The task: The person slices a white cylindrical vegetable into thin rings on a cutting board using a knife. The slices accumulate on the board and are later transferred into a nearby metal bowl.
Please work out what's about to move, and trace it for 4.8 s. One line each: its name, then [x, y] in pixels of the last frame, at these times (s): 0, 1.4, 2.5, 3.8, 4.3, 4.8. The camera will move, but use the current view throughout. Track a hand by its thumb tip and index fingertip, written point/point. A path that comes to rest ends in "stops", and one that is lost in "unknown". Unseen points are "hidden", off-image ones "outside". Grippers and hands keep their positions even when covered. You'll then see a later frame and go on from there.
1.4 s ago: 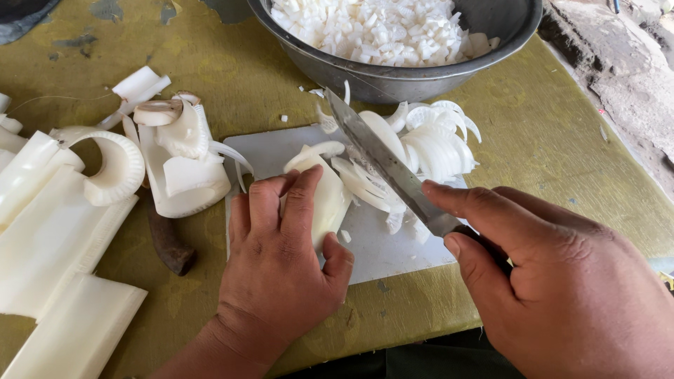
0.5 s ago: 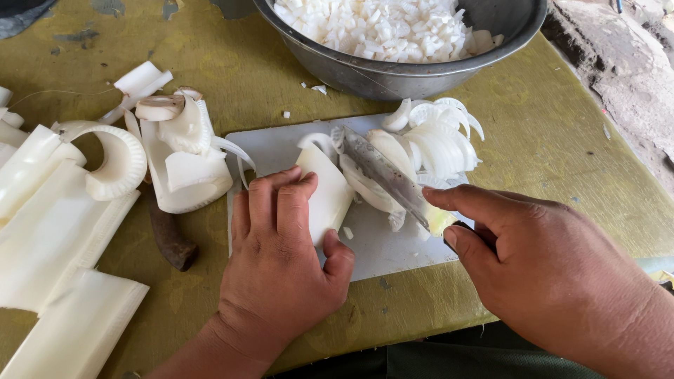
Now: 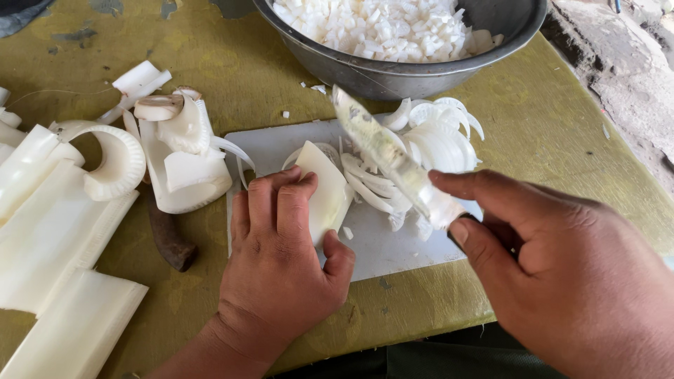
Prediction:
kitchen knife with dark handle: [412, 184] [391, 210] [298, 138] [398, 213] [394, 207] [381, 208]
left hand: [325, 239]/[305, 178] [319, 228]/[308, 180] [323, 225]/[310, 175] [325, 232]/[299, 181] stops
right hand: [457, 232]/[445, 187] [443, 263]/[418, 216] [340, 177]/[322, 152] [447, 263]/[424, 220] [444, 259]/[418, 213] [437, 269]/[412, 226]

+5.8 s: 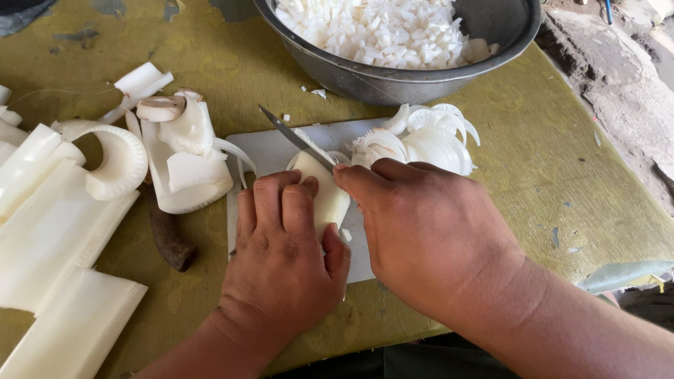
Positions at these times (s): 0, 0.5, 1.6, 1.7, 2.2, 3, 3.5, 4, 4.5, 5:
kitchen knife with dark handle: [325, 162] [307, 149] [373, 212] [381, 214] [398, 215] [374, 211] [348, 217] [365, 214] [396, 209] [445, 197]
white vegetable stem chunk: [326, 197] [322, 199] [328, 199] [329, 198] [328, 199] [324, 195] [323, 193] [325, 196] [301, 198] [261, 175]
bunch of thin white vegetable slices: [377, 151] [377, 151] [377, 151] [377, 151] [377, 151] [377, 151] [377, 151] [377, 151] [397, 168] [397, 188]
left hand: [330, 234]/[309, 183] [332, 239]/[308, 182] [332, 234]/[308, 186] [330, 235]/[306, 186] [321, 231]/[304, 191] [320, 229]/[306, 189] [324, 230]/[306, 182] [320, 230]/[302, 184] [306, 231]/[278, 173] [349, 239]/[306, 166]
right hand: [368, 212]/[344, 178] [360, 201]/[341, 179] [408, 251]/[386, 213] [418, 251]/[393, 216] [442, 259]/[417, 220] [412, 245]/[397, 217] [359, 236]/[349, 201] [393, 250]/[382, 219] [427, 240]/[414, 212] [479, 236]/[471, 203]

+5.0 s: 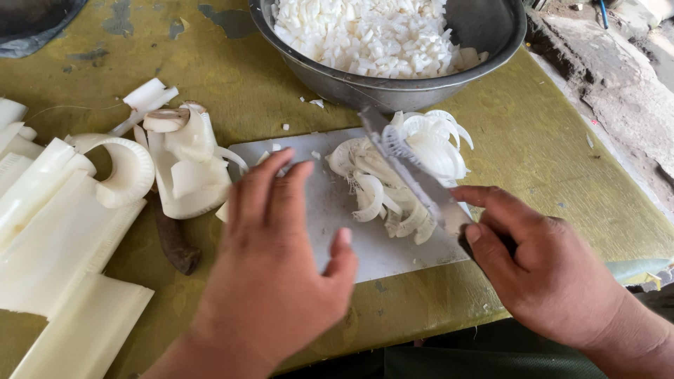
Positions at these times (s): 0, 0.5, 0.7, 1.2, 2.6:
kitchen knife with dark handle: [432, 197] [459, 186] [454, 185] [428, 198] [373, 176]
bunch of thin white vegetable slices: [379, 187] [400, 186] [400, 187] [394, 194] [364, 194]
left hand: [336, 238]/[293, 169] [392, 205]/[358, 113] [391, 217]/[355, 144] [382, 224]/[351, 119] [372, 235]/[335, 169]
right hand: [464, 233]/[458, 202] [493, 222]/[489, 201] [492, 220]/[486, 199] [452, 228]/[447, 198] [401, 205]/[395, 185]

